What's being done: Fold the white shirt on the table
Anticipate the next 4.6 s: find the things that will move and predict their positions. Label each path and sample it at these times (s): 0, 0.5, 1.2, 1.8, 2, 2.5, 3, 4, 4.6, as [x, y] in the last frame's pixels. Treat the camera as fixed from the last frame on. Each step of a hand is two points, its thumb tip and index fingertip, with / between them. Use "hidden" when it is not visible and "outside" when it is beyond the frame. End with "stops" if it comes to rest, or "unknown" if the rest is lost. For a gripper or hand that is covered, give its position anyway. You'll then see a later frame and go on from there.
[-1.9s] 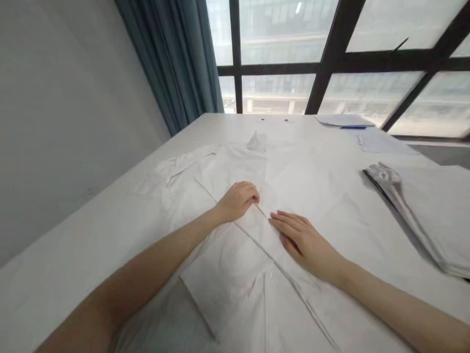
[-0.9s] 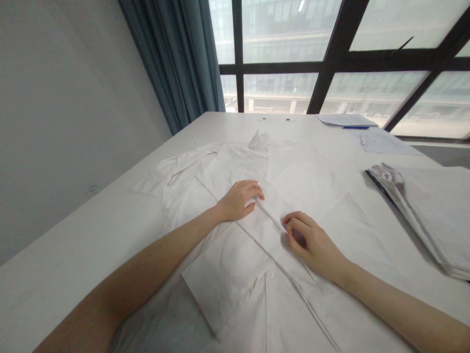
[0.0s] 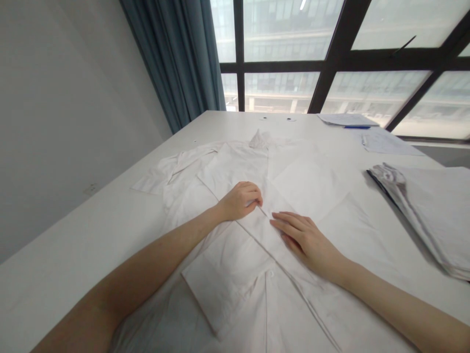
left hand: [255, 201]/[260, 207] [258, 202]/[264, 203] [248, 198]/[255, 198] [251, 197]/[257, 183] [251, 196]/[257, 182] [275, 227]/[283, 208] [262, 208]/[269, 194] [265, 214]/[271, 198] [263, 211]/[269, 195]
right hand: [284, 235]/[270, 224] [286, 236]/[268, 224] [286, 237]/[268, 222] [285, 241]/[265, 224] [288, 240]/[265, 228] [303, 219]/[290, 209] [286, 234]/[271, 221] [284, 242]/[264, 226] [285, 244]/[264, 229]

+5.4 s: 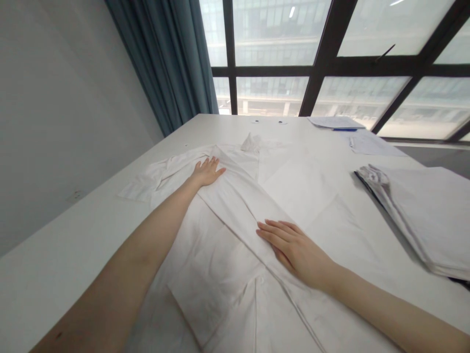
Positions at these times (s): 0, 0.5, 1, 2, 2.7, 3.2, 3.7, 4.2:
left hand: [224, 168]/[219, 160] [245, 181]/[237, 166] [237, 166]/[228, 156] [231, 162]/[232, 161] [253, 204]/[251, 187] [252, 205]/[252, 187] unknown
right hand: [276, 248]/[255, 234] [275, 248]/[256, 234] [275, 248]/[255, 233] [276, 247]/[257, 226] [277, 240]/[261, 229] [273, 242]/[257, 228] [272, 261]/[251, 240] [274, 277]/[249, 265]

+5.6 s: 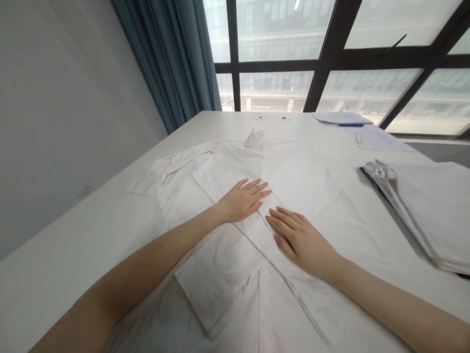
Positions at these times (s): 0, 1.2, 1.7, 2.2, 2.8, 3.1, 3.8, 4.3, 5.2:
white shirt: [261, 229] [260, 225] [261, 220] [262, 215] stops
left hand: [261, 201]/[271, 191] [233, 160]/[227, 152] [229, 153]/[221, 146] [249, 141]/[245, 137] [246, 142]/[253, 141] [246, 141]/[251, 141] [244, 147]/[248, 140] [260, 150]/[264, 144] [246, 146]/[245, 141]
right hand: [277, 234]/[266, 219] [279, 233]/[265, 217] [281, 239]/[268, 220] [289, 142]/[285, 141] unknown

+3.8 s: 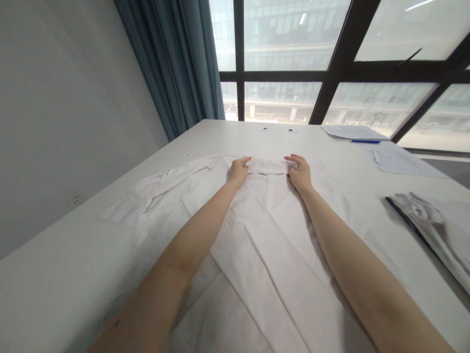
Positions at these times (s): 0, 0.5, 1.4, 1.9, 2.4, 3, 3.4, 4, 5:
left hand: [247, 167]/[252, 158] [266, 172]/[271, 164] [249, 165]/[248, 159] [246, 167]/[251, 163] [258, 172]/[267, 167] [255, 171]/[261, 168] [252, 172]/[257, 165] [256, 174]/[259, 166] [243, 167]/[245, 159]
right hand: [293, 170]/[284, 159] [282, 170]/[274, 162] [295, 165]/[296, 160] [294, 167]/[288, 166] [288, 169]/[279, 165] [288, 170]/[282, 167] [288, 169]/[282, 169] [284, 173]/[282, 169] [325, 171]/[332, 165]

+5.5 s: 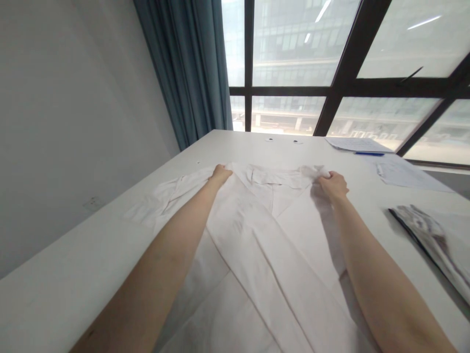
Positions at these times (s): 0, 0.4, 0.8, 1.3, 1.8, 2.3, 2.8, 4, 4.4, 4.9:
white shirt: [270, 261] [270, 277] [280, 350] outside outside outside outside [274, 327] [274, 344] [276, 341]
left hand: [234, 171]/[232, 169] [218, 172]/[214, 169] [166, 270]/[168, 266] [123, 348]/[139, 340] outside [184, 231]/[179, 232] [169, 237]/[189, 220] [199, 340]/[214, 296] outside [166, 318]/[172, 307]
right hand: [320, 178]/[321, 177] [349, 177]/[350, 175] outside/[463, 351] outside unknown

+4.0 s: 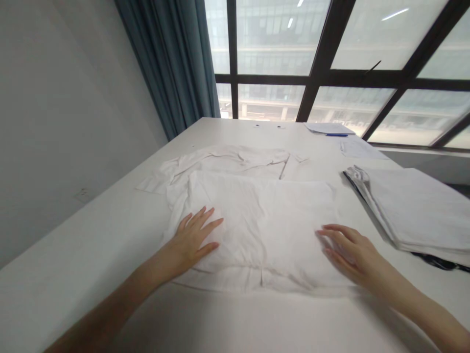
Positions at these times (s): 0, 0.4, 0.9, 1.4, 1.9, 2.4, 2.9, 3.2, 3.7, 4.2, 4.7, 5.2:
left hand: [216, 241]/[222, 222] [216, 274]/[229, 255] [196, 223]/[195, 226] [199, 227]/[194, 224] [231, 259]/[232, 258] [231, 262]/[231, 259] [224, 266]/[222, 271] [225, 266]/[220, 273] [224, 282]/[242, 255] [190, 217]/[188, 209] [192, 217]/[188, 208] [194, 218]/[190, 205]
right hand: [327, 247]/[318, 233] [333, 281]/[319, 257] [347, 242]/[347, 230] [347, 242]/[345, 225] [310, 288]/[299, 267] [311, 267]/[305, 268] [322, 277]/[302, 279] [319, 276]/[313, 287] [302, 288]/[287, 261] [336, 223]/[336, 215] [337, 222]/[340, 220] [340, 219]/[338, 216]

